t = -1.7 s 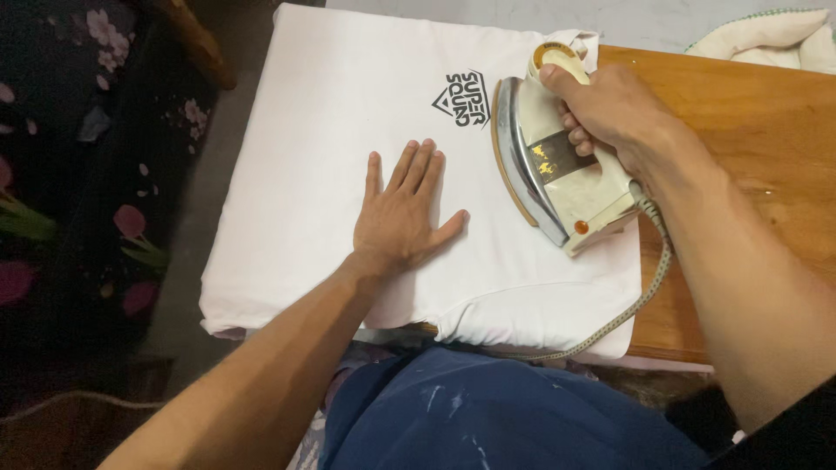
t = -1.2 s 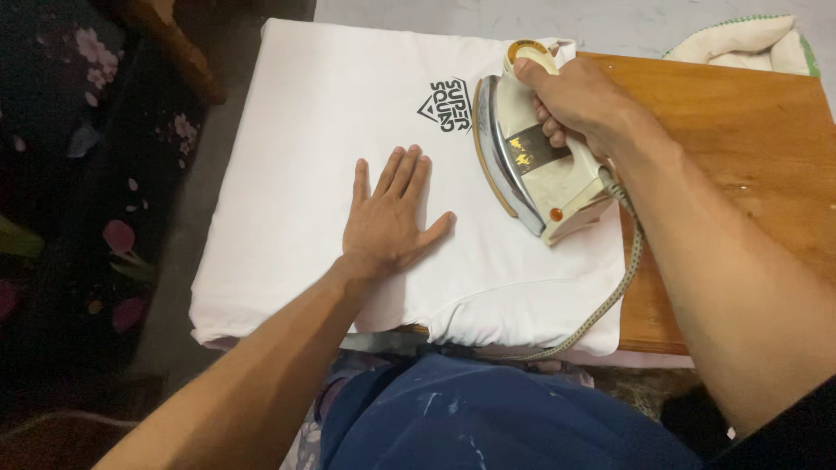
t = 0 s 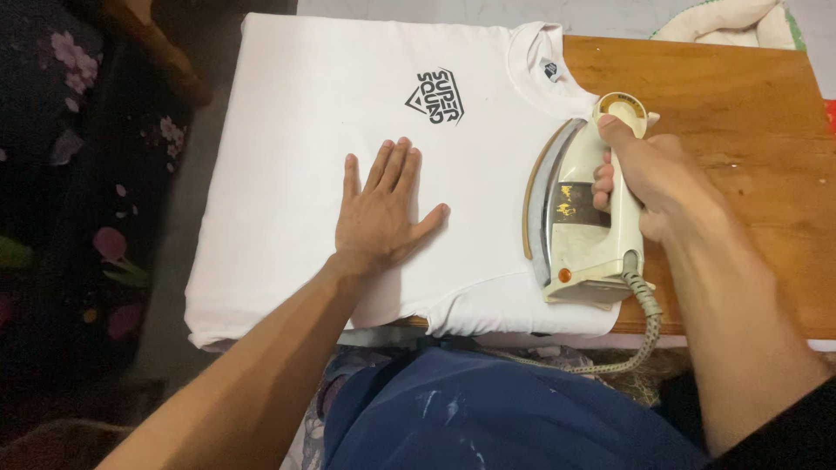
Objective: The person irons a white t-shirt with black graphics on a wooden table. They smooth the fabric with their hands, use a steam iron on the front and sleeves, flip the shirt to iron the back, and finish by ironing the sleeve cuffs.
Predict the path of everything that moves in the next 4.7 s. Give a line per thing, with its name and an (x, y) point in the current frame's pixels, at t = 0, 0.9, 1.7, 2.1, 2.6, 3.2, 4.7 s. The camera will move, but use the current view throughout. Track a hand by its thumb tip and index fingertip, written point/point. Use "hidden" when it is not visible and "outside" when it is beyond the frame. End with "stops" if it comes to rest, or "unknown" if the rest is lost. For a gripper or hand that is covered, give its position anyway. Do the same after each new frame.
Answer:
cream electric iron: (585, 204) (575, 193) (491, 200) (495, 204) (480, 219) (413, 222) (335, 252)
left hand: (443, 210)/(409, 149) (438, 214)/(399, 152) (387, 187)/(370, 157) (365, 223)/(323, 177) (336, 236)/(286, 196) (276, 253)/(224, 218) (186, 264)/(207, 273)
right hand: (605, 122)/(605, 155) (614, 112)/(610, 141) (435, 142)/(486, 171) (441, 166)/(496, 182) (424, 187)/(483, 198) (341, 195)/(410, 198) (252, 207)/(329, 223)

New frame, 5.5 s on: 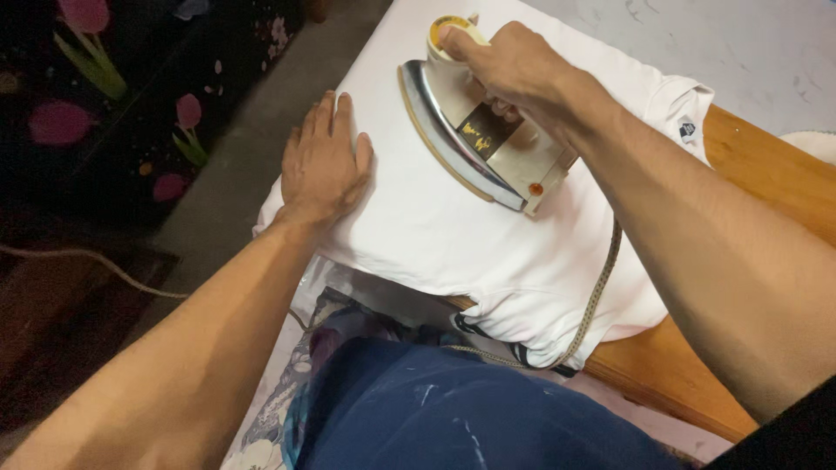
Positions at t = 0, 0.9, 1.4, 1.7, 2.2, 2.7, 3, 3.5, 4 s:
cream electric iron: (486, 125) (491, 72) (448, 91) (447, 83) (482, 14) (482, 30) (448, 118) (456, 197) (555, 216)
left hand: (362, 140)/(340, 98) (365, 135)/(337, 91) (365, 129)/(329, 82) (365, 132)/(328, 82) (367, 127)/(329, 78) (369, 130)/(332, 81) (368, 117)/(326, 74) (382, 124)/(352, 90) (388, 133)/(355, 88)
right hand: (443, 32)/(482, 92) outside/(499, 30) (395, 21)/(449, 68) outside/(454, 54) outside outside (403, 22)/(451, 88) (412, 122)/(442, 160) (538, 122)/(554, 196)

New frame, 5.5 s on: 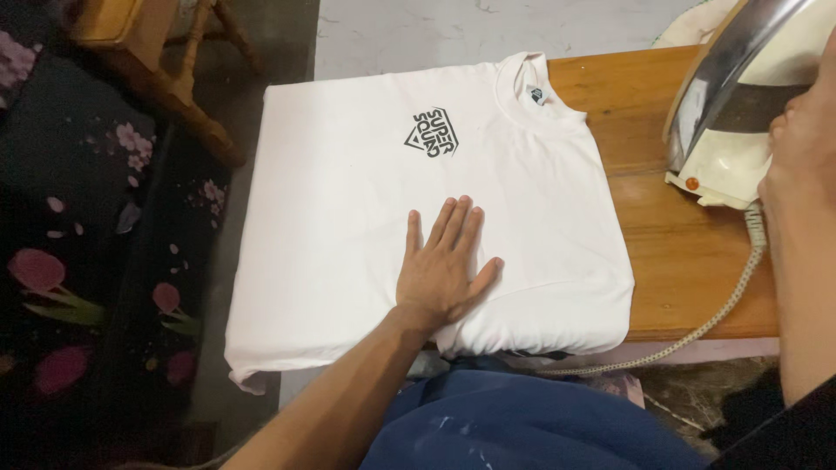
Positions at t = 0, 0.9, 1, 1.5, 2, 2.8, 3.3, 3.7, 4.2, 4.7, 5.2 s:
cream electric iron: (745, 111) (765, 176) (767, 180) (704, 196) (704, 196) (704, 196) (704, 196) (704, 196) (706, 183) (559, 172) (502, 169)
white t-shirt with black graphics: (421, 215) (421, 215) (421, 215) (416, 212) (407, 177) (398, 165) (381, 167) stops
left hand: (496, 262)/(474, 208) (494, 261)/(472, 208) (485, 259)/(463, 207) (416, 260)/(373, 214) (393, 192)/(349, 156) (388, 160)/(342, 129) (498, 276)/(453, 212) (487, 275)/(448, 214) (475, 290)/(444, 237) (477, 290)/(489, 261) (476, 294)/(490, 262)
right hand: outside/(802, 83) (763, 221)/(795, 217) (745, 249)/(808, 247) (530, 249)/(556, 205) (501, 168)/(519, 125) (528, 278)/(553, 228) (567, 290)/(593, 246) (698, 265)/(736, 272) (792, 144)/(751, 150) (545, 91)/(587, 96) (463, 128)/(507, 130)

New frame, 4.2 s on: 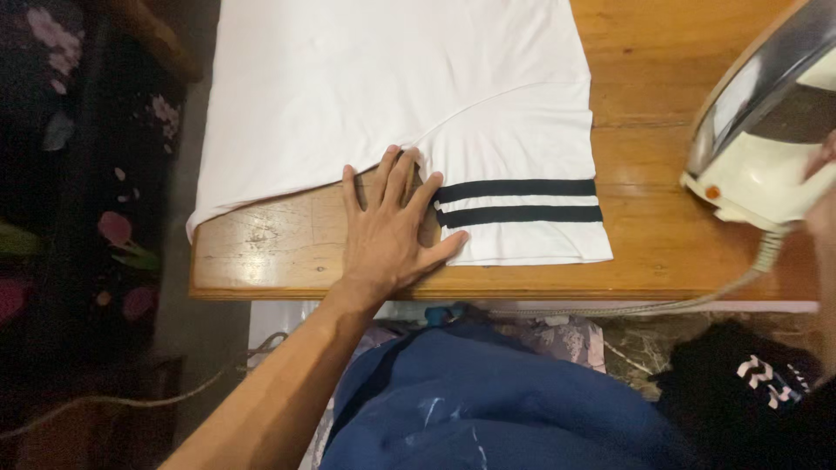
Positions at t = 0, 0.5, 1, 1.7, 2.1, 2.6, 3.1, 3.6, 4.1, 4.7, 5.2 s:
cream electric iron: (768, 128) (590, 101) (516, 98) (539, 121) (532, 126) (518, 130) (512, 130) (508, 128) (539, 126) (649, 134) (680, 147)
left hand: (464, 239)/(436, 179) (465, 240)/(482, 210) (464, 244)/(483, 211) (550, 264)/(573, 224) (559, 280)/(578, 225) (558, 287)/(581, 227) (562, 292)/(581, 227) (566, 295)/(581, 228) (516, 176)/(513, 140) (514, 207)/(477, 143) (515, 207)/(476, 143)
right hand: outside/(791, 112) (580, 6)/(624, 23) (474, 48)/(522, 61) (494, 54)/(549, 88) (503, 89)/(547, 102) (488, 96)/(546, 107) (477, 105)/(530, 110) (469, 88)/(517, 97) (485, 87)/(546, 108) (624, 45)/(660, 101) (661, 86)/(696, 119)

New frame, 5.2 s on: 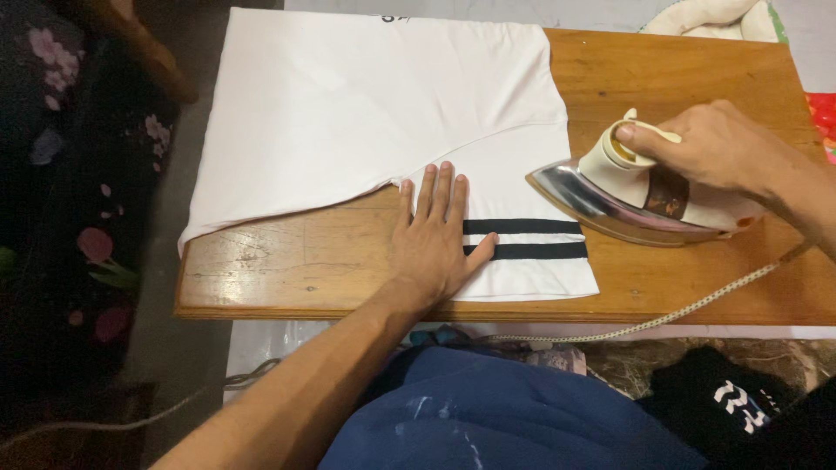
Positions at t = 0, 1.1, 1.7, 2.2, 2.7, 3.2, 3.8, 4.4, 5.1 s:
cream electric iron: (643, 191) (706, 99) (733, 132) (728, 168) (711, 186) stops
white t-shirt with black graphics: (379, 115) (379, 115) (379, 115) (379, 115) (379, 115) (387, 110) (370, 94) (352, 115) (372, 146)
left hand: (493, 239)/(458, 177) (485, 241)/(453, 180) (485, 243)/(453, 180) (480, 243)/(448, 182) (469, 238)/(447, 182) (378, 201)/(354, 151) (418, 170)/(380, 124) (343, 204)/(300, 162) (437, 307)/(438, 299)
right hand: (625, 134)/(657, 164) (826, 23)/(747, 82) (817, 85)/(751, 116) (805, 143)/(755, 161) (664, 225)/(660, 235) (465, 217)/(490, 174) (498, 126)/(501, 88) (462, 146)/(483, 113) (543, 61)/(564, 61)

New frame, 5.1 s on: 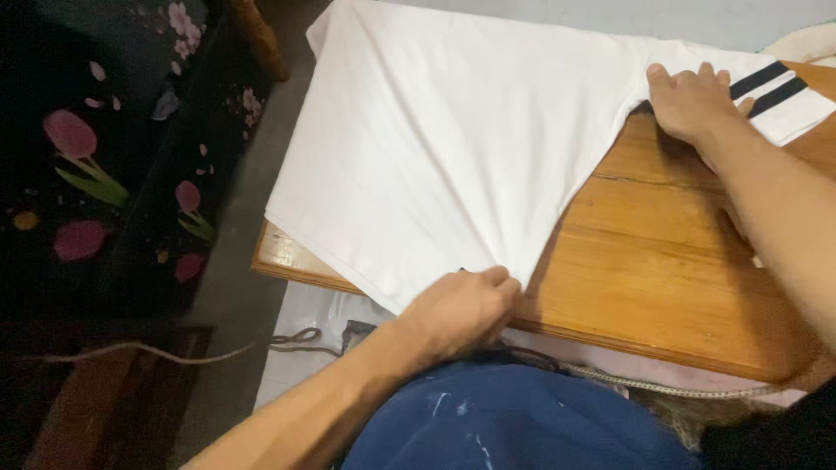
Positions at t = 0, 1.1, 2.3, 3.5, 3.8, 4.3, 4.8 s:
cream electric iron: outside outside outside (724, 222) (574, 208) (540, 198) (546, 150)
white t-shirt with black graphics: (470, 137) (445, 174) stops
left hand: (498, 309)/(500, 301) (440, 279)/(399, 215) (483, 258)/(455, 184) (506, 222)/(485, 171) (493, 205)/(469, 154) (496, 211)/(468, 157) (482, 218)/(468, 168)
right hand: (654, 68)/(676, 71) (566, 167)/(607, 131) (614, 223)/(640, 193) (745, 149)/(743, 169) (563, 126)/(577, 164) (528, 121)/(541, 155) (556, 64)/(553, 97)

